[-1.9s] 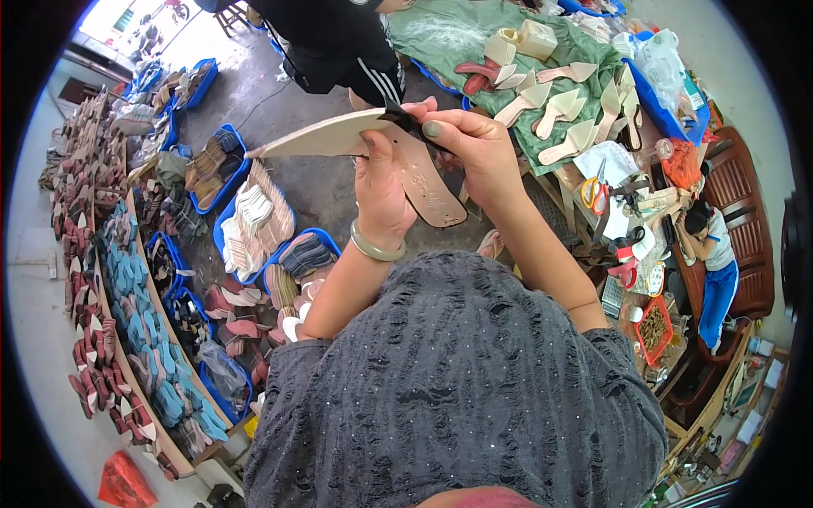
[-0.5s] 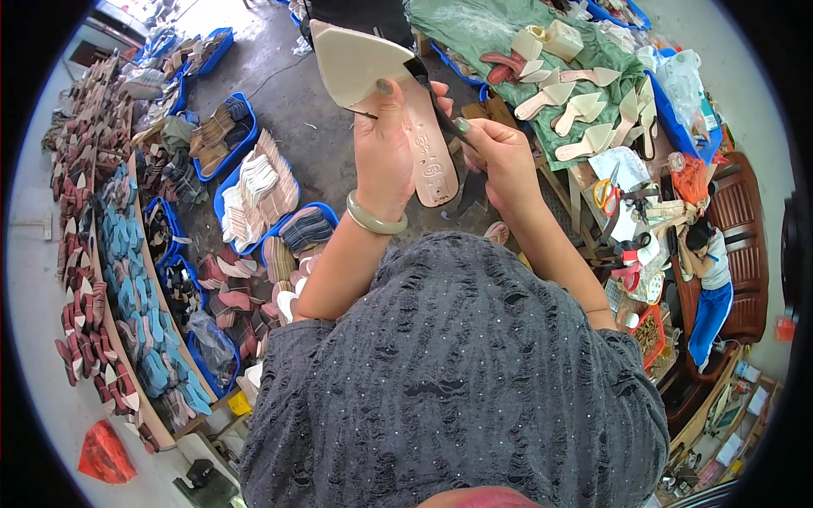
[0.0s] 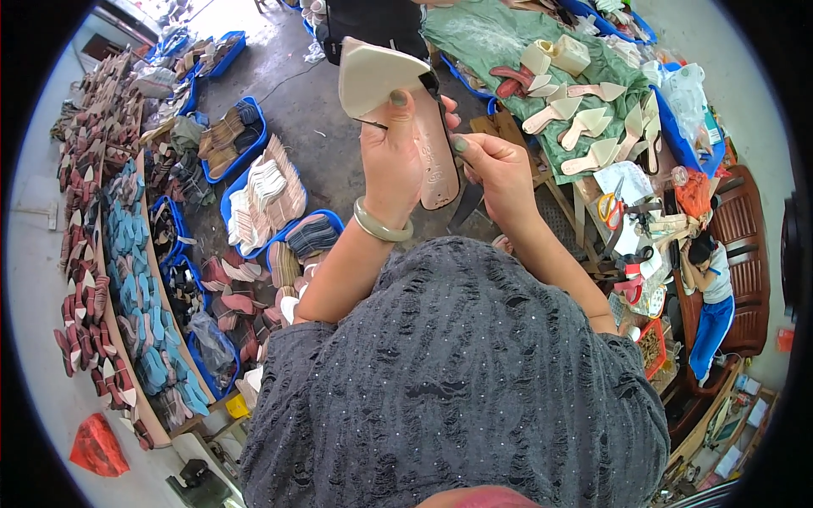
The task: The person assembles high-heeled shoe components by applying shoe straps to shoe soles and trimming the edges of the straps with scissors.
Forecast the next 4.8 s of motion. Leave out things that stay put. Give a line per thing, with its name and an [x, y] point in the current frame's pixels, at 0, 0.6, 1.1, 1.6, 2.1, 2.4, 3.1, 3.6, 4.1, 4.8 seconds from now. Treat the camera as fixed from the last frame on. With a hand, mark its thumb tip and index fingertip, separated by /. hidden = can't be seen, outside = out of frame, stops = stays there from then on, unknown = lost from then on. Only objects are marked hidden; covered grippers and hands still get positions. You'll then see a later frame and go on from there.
pink pointed shoe sole: [414, 107] [439, 93] [510, 90] [588, 78] [611, 84] [603, 72] [592, 41] [566, 31] [607, 65] [623, 87]
black strap: [453, 146] [461, 126] [520, 125] [585, 104] [602, 115] [593, 102] [587, 78] [574, 73] [613, 100] [627, 109]
left hand: [397, 91]/[426, 92] [422, 69]/[455, 81] [492, 68]/[509, 79] [582, 59]/[583, 62] [609, 70]/[609, 79] [597, 56]/[600, 64] [589, 26]/[579, 17] [571, 28]/[572, 38] [625, 89]/[614, 79] [634, 104]/[632, 109]
right hand: [458, 143]/[448, 146] [461, 144]/[462, 148] [524, 130]/[508, 121] [596, 120]/[588, 109] [608, 130]/[602, 124] [601, 118]/[594, 111] [590, 89]/[582, 85] [579, 77]/[575, 81] [609, 99]/[603, 99] [637, 119]/[634, 117]

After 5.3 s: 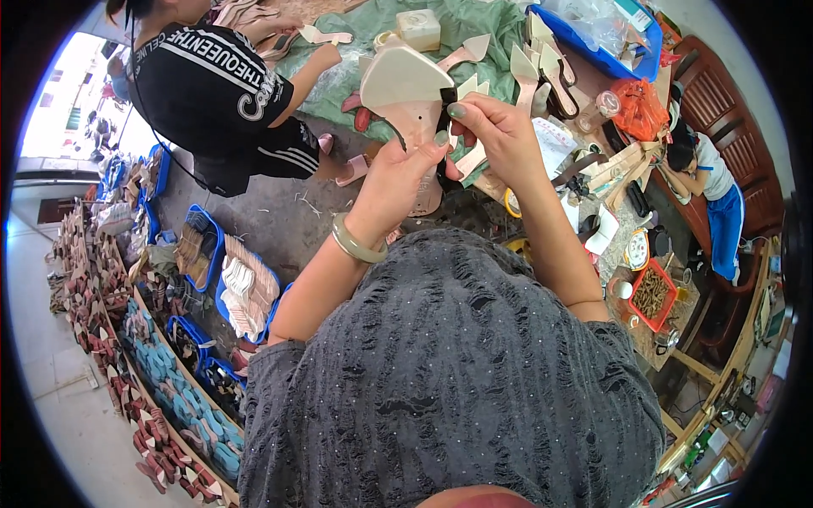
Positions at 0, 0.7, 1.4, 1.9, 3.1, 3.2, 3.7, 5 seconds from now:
pink pointed shoe sole: [417, 122] [403, 130] [414, 181] [343, 89] [269, 94] [249, 105] [207, 147] [243, 182]
black strap: [451, 127] [429, 132] [416, 125] [387, 111] [366, 114] [355, 119] [342, 151] [322, 190]
left hand: [440, 143]/[452, 146] [433, 165]/[438, 150] [410, 160]/[402, 139] [381, 95]/[394, 93] [314, 82]/[327, 77] [291, 87]/[307, 83] [238, 126]/[259, 112] [261, 173]/[286, 173]
right hand: [454, 108]/[453, 127] [425, 140]/[438, 139] [420, 141]/[412, 121] [400, 69]/[385, 83] [380, 104]/[366, 88] [374, 119]/[363, 109] [363, 154]/[352, 140] [336, 204]/[335, 196]

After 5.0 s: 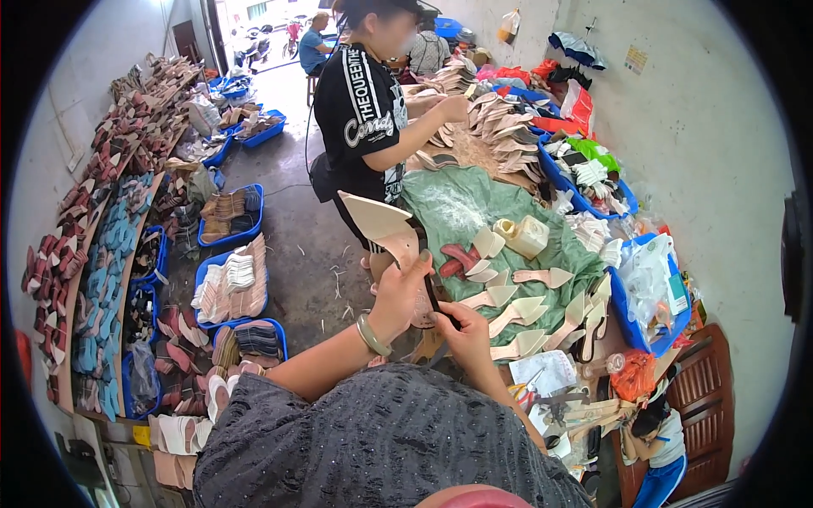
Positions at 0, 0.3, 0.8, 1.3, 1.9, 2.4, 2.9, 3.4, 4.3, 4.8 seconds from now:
pink pointed shoe sole: [401, 246] [410, 280] [347, 312] [417, 304] [446, 278] [457, 271] [480, 271] [491, 262] [494, 266] [474, 256]
black strap: [433, 300] [464, 312] [436, 289] [496, 277] [483, 228] [464, 239] [492, 227] [487, 252] [490, 261] [483, 227]
left hand: [422, 257]/[430, 271] [428, 328]/[417, 326] [432, 310]/[408, 314] [461, 299]/[461, 293] [469, 234]/[479, 233] [463, 218]/[477, 221] [498, 231]/[504, 227] [503, 220]/[507, 227] [520, 220]/[520, 222] [492, 244]/[494, 245]
right hand: [434, 316]/[436, 310] [456, 311]/[459, 307] [445, 289]/[442, 283] [520, 267]/[520, 247] [499, 240]/[496, 226] [472, 256]/[472, 243] [489, 255]/[484, 249] [492, 271]/[495, 264] [495, 279]/[496, 270] [490, 253]/[485, 248]

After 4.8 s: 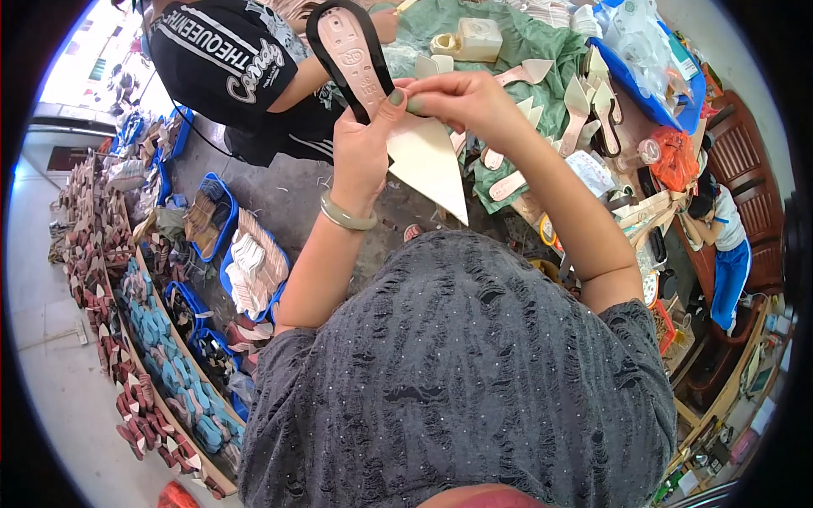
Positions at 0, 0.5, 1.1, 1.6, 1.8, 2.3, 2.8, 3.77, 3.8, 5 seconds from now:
pink pointed shoe sole: [394, 121] [389, 112] [387, 94] [380, 94] [369, 89] [393, 121] [376, 114] [365, 106] [362, 112] [409, 118]
black strap: [384, 76] [428, 105] [424, 96] [418, 103] [406, 90] [417, 110] [414, 111] [381, 119] [377, 123] [555, 178]
left hand: [403, 94]/[414, 89] [395, 89]/[408, 98] [397, 74]/[408, 82] [395, 77]/[403, 82] [388, 70]/[397, 79] [398, 127]/[392, 123] [381, 125]/[378, 89] [352, 121]/[368, 120] [346, 121]/[363, 118] [411, 120]/[433, 118]
right hand: [417, 100]/[408, 96] [448, 88]/[438, 93] [450, 95]/[443, 98] [434, 109]/[432, 106] [418, 100]/[417, 101] [412, 138]/[417, 148] [413, 127]/[409, 128] [398, 123]/[390, 110] [391, 133]/[383, 118] [623, 157]/[626, 146]

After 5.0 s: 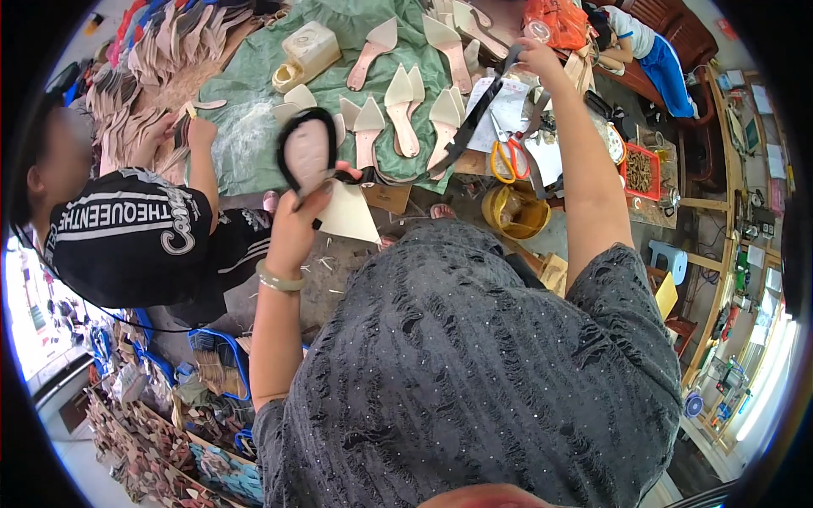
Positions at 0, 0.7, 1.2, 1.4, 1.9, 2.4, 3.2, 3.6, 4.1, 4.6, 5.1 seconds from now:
pink pointed shoe sole: [323, 188] [348, 175] [359, 179] [359, 184] [380, 201] [408, 206] [343, 191] [305, 172] [289, 179] [261, 171] [278, 172]
black strap: [473, 117] [421, 163] [403, 156] [401, 153] [388, 152] [399, 155] [346, 176] [312, 152] [306, 151] [290, 144] [304, 134]
scissors with yellow and red handles: [506, 150] [503, 145] [499, 147] [498, 146] [497, 177] [437, 187] [488, 179] [505, 145] stops
left hand: [326, 189]/[343, 169] [356, 173]/[353, 152] [375, 175]/[378, 158] [372, 177]/[375, 155] [377, 188]/[368, 163] [397, 194]/[388, 164] [359, 184]/[363, 166] [324, 163]/[332, 138] [309, 167]/[311, 138] [254, 183]/[242, 152] [228, 172]/[251, 130]
right hand: [517, 54]/[512, 42] [504, 156]/[509, 137] [497, 169]/[510, 142] [498, 166]/[509, 138] [490, 204]/[498, 162] [434, 212]/[430, 183] [473, 180]/[481, 170] [501, 152]/[508, 139] [338, 153]/[339, 150] [325, 151]/[342, 134] [374, 132]/[367, 124]

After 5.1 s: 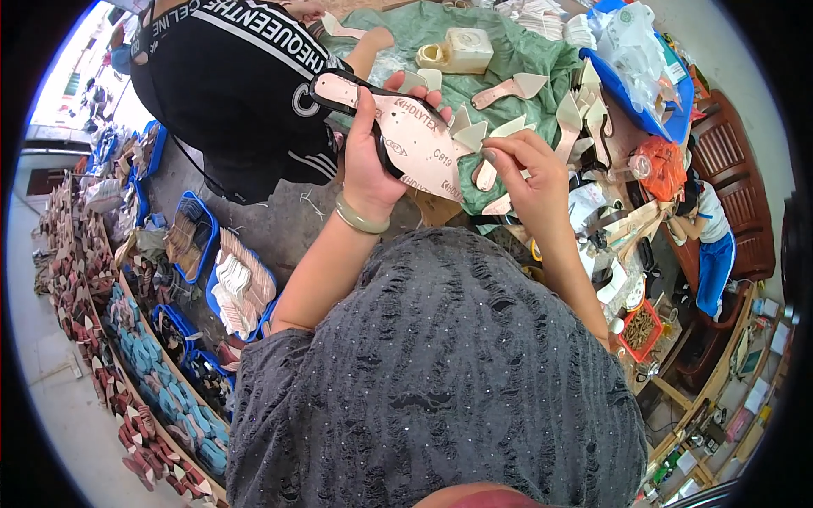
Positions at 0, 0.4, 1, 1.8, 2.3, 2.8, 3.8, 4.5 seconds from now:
pink pointed shoe sole: [396, 124] [416, 141] [407, 156] [419, 167] [418, 161] [411, 149] [395, 143] [412, 171]
black strap: [438, 114] [463, 147] [444, 153] [453, 159] [453, 161] [450, 149] [435, 150] [433, 124]
left hand: [358, 92]/[402, 77] [392, 99]/[426, 96] [393, 117]/[421, 118] [405, 122]/[429, 124] [400, 118]/[424, 118] [400, 113]/[425, 109] [389, 112]/[416, 112] [422, 205]/[435, 186]
right hand: [490, 155]/[489, 145] [497, 165]/[489, 157] [453, 159]/[449, 164] [460, 167]/[454, 174] [472, 180]/[460, 187] [462, 164]/[462, 167] [446, 166]/[436, 164] [410, 141]/[417, 132]

